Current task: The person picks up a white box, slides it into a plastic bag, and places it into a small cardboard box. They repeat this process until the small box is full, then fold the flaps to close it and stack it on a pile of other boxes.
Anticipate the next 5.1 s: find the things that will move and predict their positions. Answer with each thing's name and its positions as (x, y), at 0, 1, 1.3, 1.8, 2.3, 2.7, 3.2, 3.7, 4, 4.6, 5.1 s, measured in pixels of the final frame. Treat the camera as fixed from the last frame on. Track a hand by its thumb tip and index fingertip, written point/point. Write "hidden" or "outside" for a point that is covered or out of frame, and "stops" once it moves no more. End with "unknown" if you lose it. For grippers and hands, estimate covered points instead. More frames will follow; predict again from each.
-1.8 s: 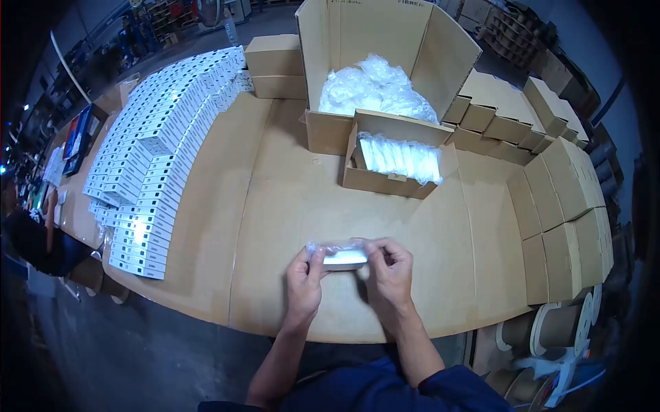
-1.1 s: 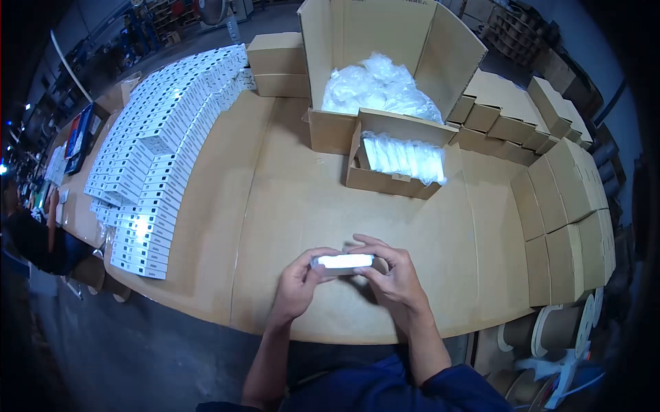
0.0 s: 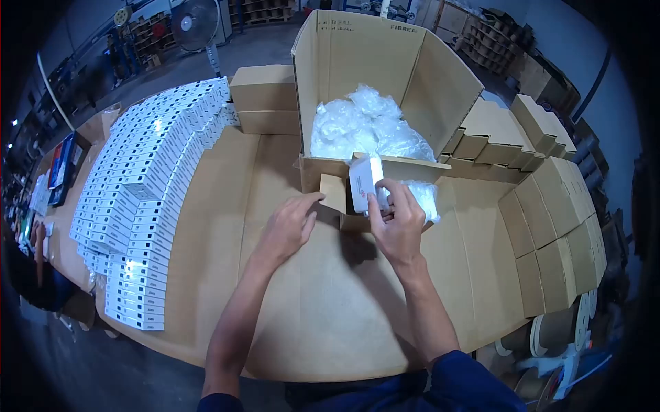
white box in a clear plastic bag: (366, 183) (362, 196) (362, 198) hidden hidden hidden hidden hidden hidden hidden hidden
small white product box: (139, 191) (139, 191) (139, 191) (139, 191) (142, 188) (148, 198) (354, 154) (457, 113) (449, 124) (390, 273) (385, 296)
clear plastic bag: hidden hidden hidden hidden hidden hidden hidden (388, 118) (409, 135) (371, 297) (359, 319)
left hand: (313, 214)/(320, 196) (320, 230)/(323, 205) (312, 250)/(316, 217) (162, 228)/(148, 206) (135, 201)/(128, 178) (138, 216)/(132, 201) (310, 184)/(315, 168) (396, 117)/(394, 113) (394, 111)/(389, 111) (369, 286)/(361, 275) (357, 283)/(350, 277)
right hand: (373, 197)/(379, 187) (347, 234)/(355, 205) (364, 235)/(367, 204) (222, 226)/(197, 198) (167, 183)/(141, 152) (166, 188)/(152, 151) (362, 176)/(347, 168) (447, 129)/(447, 106) (432, 152)/(442, 121) (381, 296)/(380, 295) (380, 321)/(383, 315)

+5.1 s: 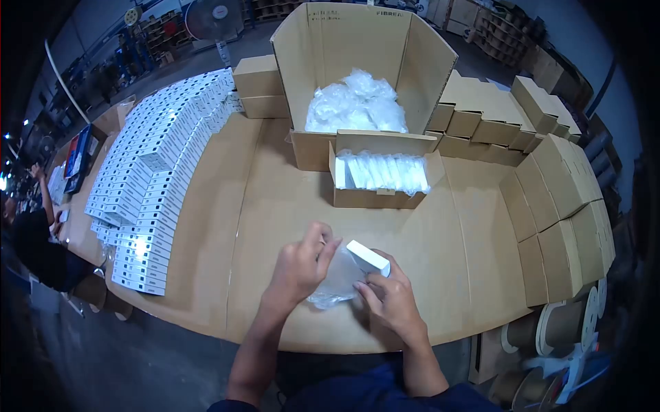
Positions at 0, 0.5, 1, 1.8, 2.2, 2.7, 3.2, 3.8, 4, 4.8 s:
small white product box: (367, 263) (374, 251) (385, 217) (332, 266) (325, 256) (328, 270) (330, 268) (328, 268) (330, 268) (323, 201)
clear plastic bag: (335, 280) (328, 248) (344, 272) (326, 301) (316, 288) (318, 271) (323, 268) (318, 267) (320, 266) (308, 194)
left hand: (333, 242)/(327, 237) (344, 266)/(325, 237) (351, 288)/(333, 261) (312, 270)/(326, 264) (298, 262)/(313, 251) (294, 259)/(310, 244) (309, 260)/(323, 259) (298, 254)/(309, 245) (312, 264)/(311, 243) (311, 220)/(307, 196)
right hand: (358, 286)/(361, 280) (363, 273)/(366, 266) (405, 230)/(429, 217) (351, 245)/(353, 231) (358, 266)/(355, 261) (349, 266)/(353, 243) (353, 263)/(350, 257) (340, 272)/(339, 255) (342, 276)/(342, 261) (368, 220)/(371, 208)

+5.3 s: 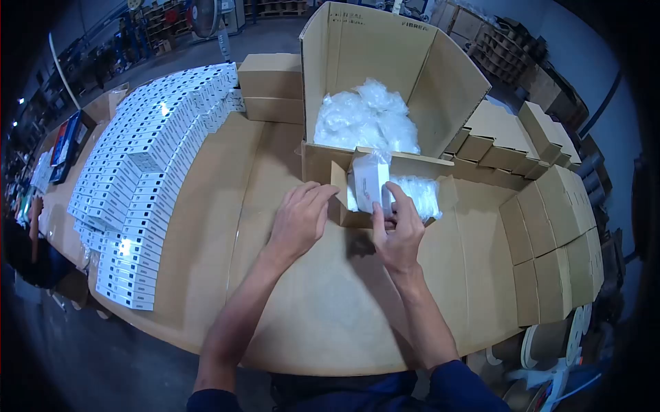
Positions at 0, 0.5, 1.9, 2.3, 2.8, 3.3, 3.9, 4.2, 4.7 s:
small white product box: (370, 185) (370, 169) (421, 303) (421, 303) (421, 303) hidden hidden hidden hidden
clear plastic bag: (370, 180) (372, 164) (423, 301) (423, 301) (423, 301) hidden hidden hidden hidden
small cardboard box: (392, 194) (392, 194) (393, 196) (389, 243) (370, 258) (375, 261) (374, 260) (373, 262) (375, 269)
left hand: (324, 206)/(336, 188) (319, 209)/(323, 194) (347, 193)/(334, 188) (322, 216)/(315, 188) (313, 213)/(321, 213) (363, 298)/(323, 216) (367, 284)/(332, 209) (365, 279)/(326, 208) (349, 283)/(331, 261)
right hand: (379, 206)/(388, 186) (363, 192)/(368, 177) (440, 195)/(440, 203) (441, 237)/(435, 253) (398, 301)/(419, 247) (390, 291)/(418, 249) (381, 290)/(412, 250) (372, 292)/(410, 250) (393, 275)/(409, 262)

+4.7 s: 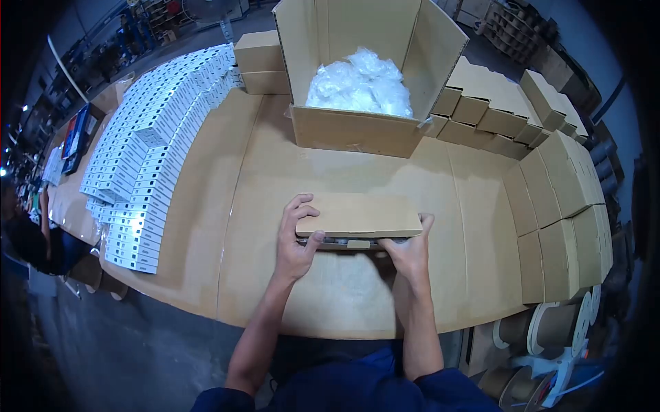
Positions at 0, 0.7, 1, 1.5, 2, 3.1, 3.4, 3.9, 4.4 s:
small cardboard box: (358, 221) (357, 221) (355, 220) (354, 219) (355, 219) (351, 219) (350, 216) (355, 217) (407, 233)
left hand: (330, 234)/(314, 212) (324, 246)/(326, 227) (338, 252)/(344, 232) (337, 244)/(349, 230) (345, 252)/(339, 248) (342, 249)/(326, 226) (349, 244)/(329, 230) (333, 254)/(293, 188) (366, 241)/(364, 192)
right hand: (380, 231)/(397, 218) (378, 256)/(380, 243) (405, 251)/(405, 231) (387, 253)/(383, 234) (368, 250)/(371, 246) (362, 251)/(392, 229) (361, 245)/(398, 225) (427, 236)/(439, 190) (422, 276)/(472, 237)

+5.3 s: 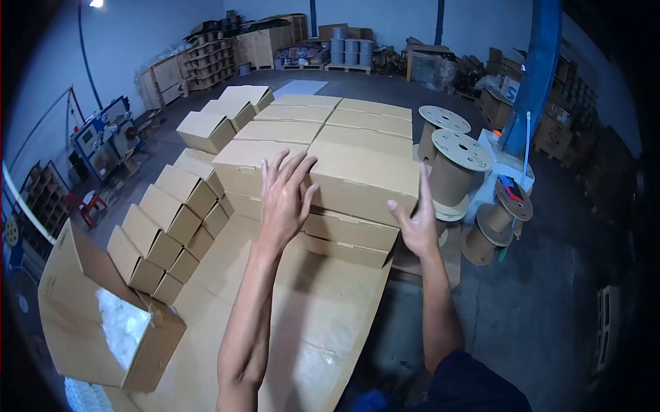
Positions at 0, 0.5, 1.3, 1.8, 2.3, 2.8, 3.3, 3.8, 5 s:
small cardboard box: (363, 175) (359, 184) stops
small cardboard box: (205, 132) (205, 132) (205, 132) (202, 131) (181, 121) (168, 224) (210, 393) outside (158, 368)
left hand: (310, 186)/(313, 161) (307, 186)/(304, 162) (186, 138)/(187, 135) unknown
right hand: (388, 199)/(423, 162) (392, 209)/(416, 180) (194, 137)/(192, 133) (207, 145)/(223, 114) (181, 148)/(187, 112) (189, 225)/(202, 156) (237, 397)/(204, 342) outside/(219, 402) (171, 349)/(159, 331)

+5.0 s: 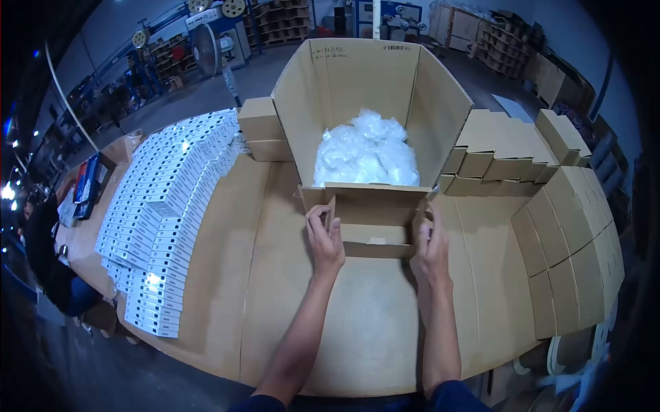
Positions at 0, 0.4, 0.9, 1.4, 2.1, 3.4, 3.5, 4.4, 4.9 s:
small white product box: (161, 208) (161, 208) (161, 208) (161, 208) (167, 213) (385, 116) (385, 118) (402, 122) (410, 195)
clear plastic bag: hidden hidden hidden hidden hidden (363, 133) (362, 132) (382, 147) (345, 207)
left hand: (336, 217)/(326, 208) (330, 219)/(323, 209) (331, 252)/(313, 230) (165, 234)/(153, 217) (157, 226)/(152, 213) (368, 125)/(365, 125) (367, 120)/(359, 123) (374, 143)/(372, 122) (348, 214)/(341, 194)
right hand: (421, 228)/(428, 206) (427, 232)/(416, 208) (432, 241)/(419, 217) (216, 231)/(193, 214) (184, 201)/(170, 181) (371, 128)/(378, 133) (378, 129)/(382, 135) (398, 138)/(402, 141) (364, 234)/(392, 205)

